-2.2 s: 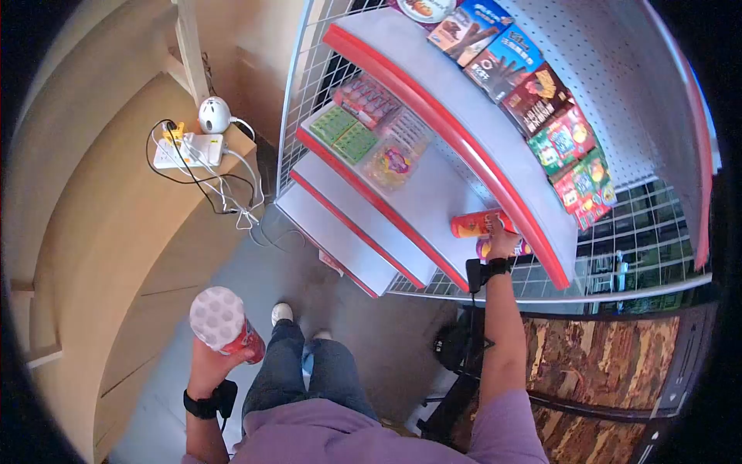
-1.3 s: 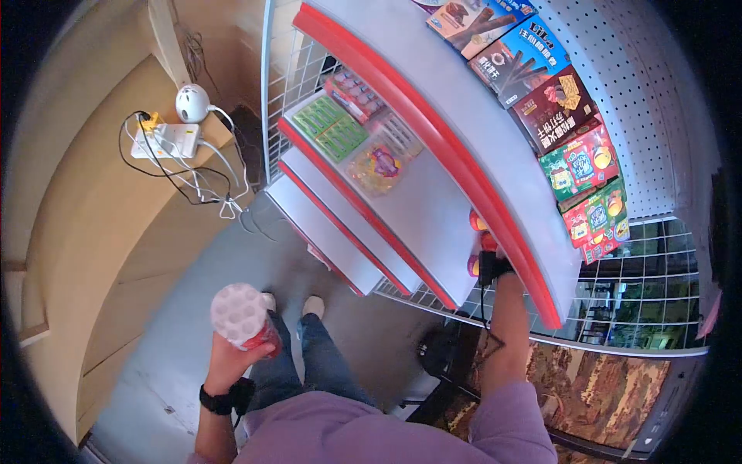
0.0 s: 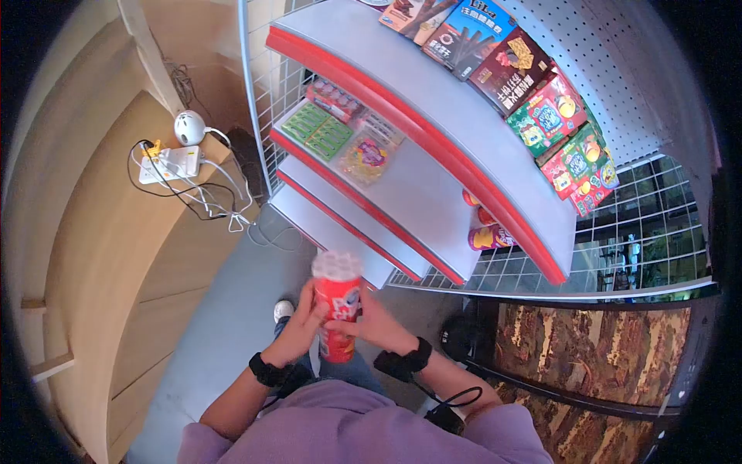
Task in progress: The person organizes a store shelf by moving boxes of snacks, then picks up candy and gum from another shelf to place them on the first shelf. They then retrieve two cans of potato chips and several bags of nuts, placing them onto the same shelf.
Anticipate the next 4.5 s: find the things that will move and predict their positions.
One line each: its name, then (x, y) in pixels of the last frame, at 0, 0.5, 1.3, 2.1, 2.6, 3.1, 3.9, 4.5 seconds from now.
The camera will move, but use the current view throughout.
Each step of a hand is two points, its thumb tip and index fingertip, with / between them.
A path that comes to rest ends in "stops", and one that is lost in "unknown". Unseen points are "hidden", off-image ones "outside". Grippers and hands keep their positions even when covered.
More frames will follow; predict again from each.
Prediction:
red potato chip can: (339, 307) (462, 216) (470, 213) hidden hidden hidden hidden hidden
left hand: (324, 302)/(323, 277) (316, 326)/(318, 311) (290, 332)/(288, 320) outside/(235, 456) unknown
right hand: (333, 317)/(341, 281) (472, 206)/(485, 196) (433, 247)/(437, 232) (261, 293)/(259, 286) unknown

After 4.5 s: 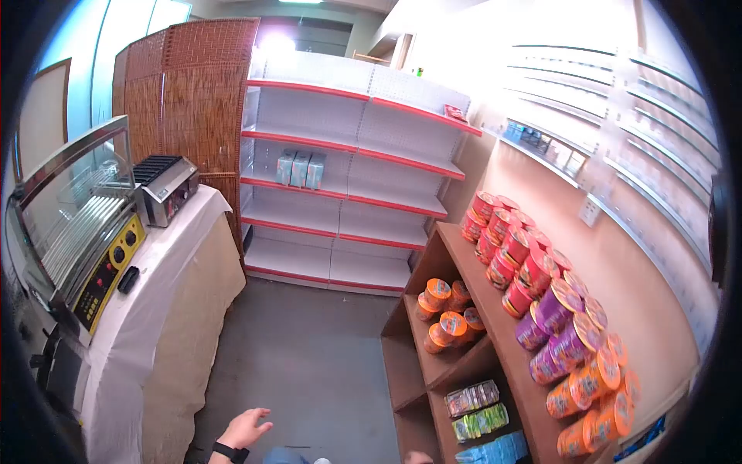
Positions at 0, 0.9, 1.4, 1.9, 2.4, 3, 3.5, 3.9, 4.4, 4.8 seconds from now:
bunch of red nut bags: (458, 116) (458, 116) (458, 116) (458, 116) (458, 116) (455, 115) (449, 102) (407, 116) (377, 149) (357, 156)
left hand: (272, 420)/(268, 408) (335, 237)/(336, 235) (339, 198)/(338, 197) (368, 168)/(370, 168) (381, 163)/(381, 163) (384, 163)/(384, 162) (393, 154)/(395, 153) (398, 153)/(396, 141) (377, 149)/(377, 148) (362, 157)/(357, 155)
right hand: (403, 444)/(405, 441) (424, 199)/(424, 196) (434, 119)/(434, 117) (451, 103)/(453, 103) (459, 114)/(471, 117) (460, 115)/(465, 118) (454, 100)/(457, 99) (410, 118)/(410, 112) (447, 92)/(448, 89) (463, 113)/(467, 115)

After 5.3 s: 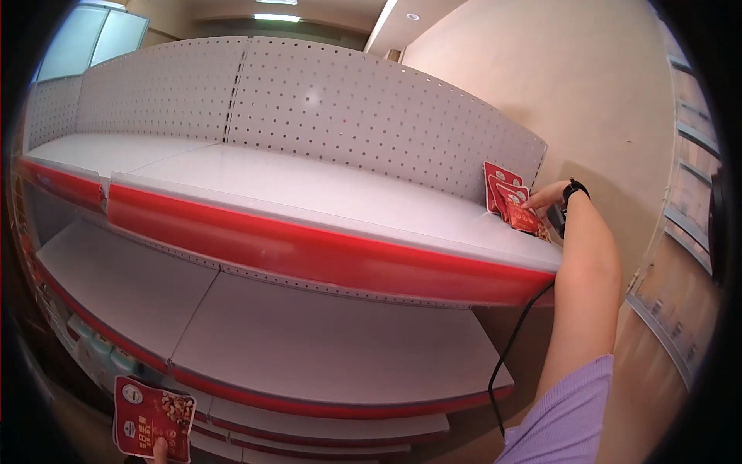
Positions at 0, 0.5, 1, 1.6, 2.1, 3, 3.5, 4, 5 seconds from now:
bunch of red nut bags: (153, 420) (147, 416) (141, 409) (139, 380) outside hidden hidden hidden hidden
bunch of red nut bags: (511, 201) (515, 200) (535, 72) outside hidden hidden hidden hidden hidden
left hand: (161, 438)/(152, 421) (157, 437)/(143, 418) (145, 428)/(138, 409) (120, 389)/(132, 372) unknown
right hand: (525, 210)/(533, 216) (521, 202)/(528, 202) (563, 61)/(561, 53) outside unknown

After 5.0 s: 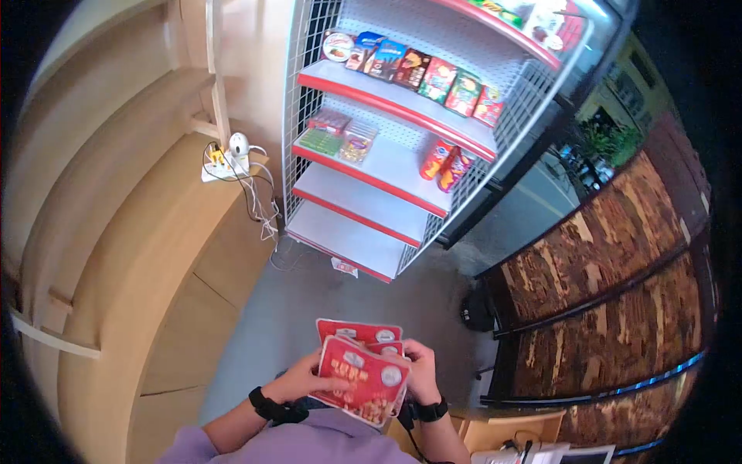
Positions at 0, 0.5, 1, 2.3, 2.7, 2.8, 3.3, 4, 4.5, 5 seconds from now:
bunch of red nut bags: (359, 380) (366, 248) (263, 236) (350, 202) (402, 150) (399, 150) (397, 154) (395, 162) stops
bunch of red nut bags: (365, 334) (360, 191) (402, 150) (375, 116) stops
left hand: (346, 389)/(349, 363) (359, 243)/(353, 229) (262, 225)/(265, 229) (349, 205)/(332, 203) (337, 214)/(328, 210) (333, 216)/(325, 213) (320, 218)/(314, 214) (315, 208)/(312, 208) (315, 210)/(313, 211) (314, 214)/(312, 214)
right hand: (383, 359)/(386, 355) (383, 255)/(377, 244) (411, 168)/(411, 162) (361, 199)/(357, 201) (404, 157)/(410, 157) (401, 157)/(411, 157) (403, 158)/(414, 160) (405, 176)/(408, 178) (404, 159)/(406, 164) (406, 162)/(416, 157)

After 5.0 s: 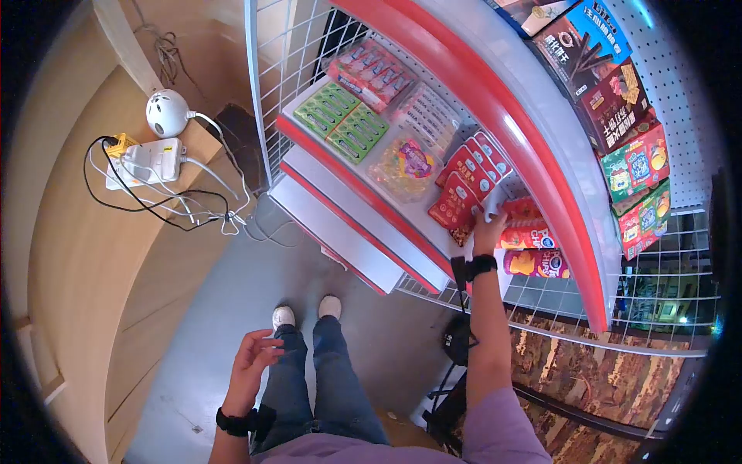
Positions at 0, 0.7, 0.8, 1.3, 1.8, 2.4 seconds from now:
bunch of red nut bags: (459, 197) (456, 190) (455, 185) (473, 175) hidden hidden
left hand: (270, 350)/(270, 333) (266, 362)/(266, 344) (261, 367)/(261, 348) (271, 379)/(264, 361) (242, 455)/(233, 435) outside
right hand: (476, 207)/(494, 203) (436, 214)/(443, 189) (436, 211)/(441, 188) (468, 226)/(472, 205) (275, 294)/(257, 288) outside

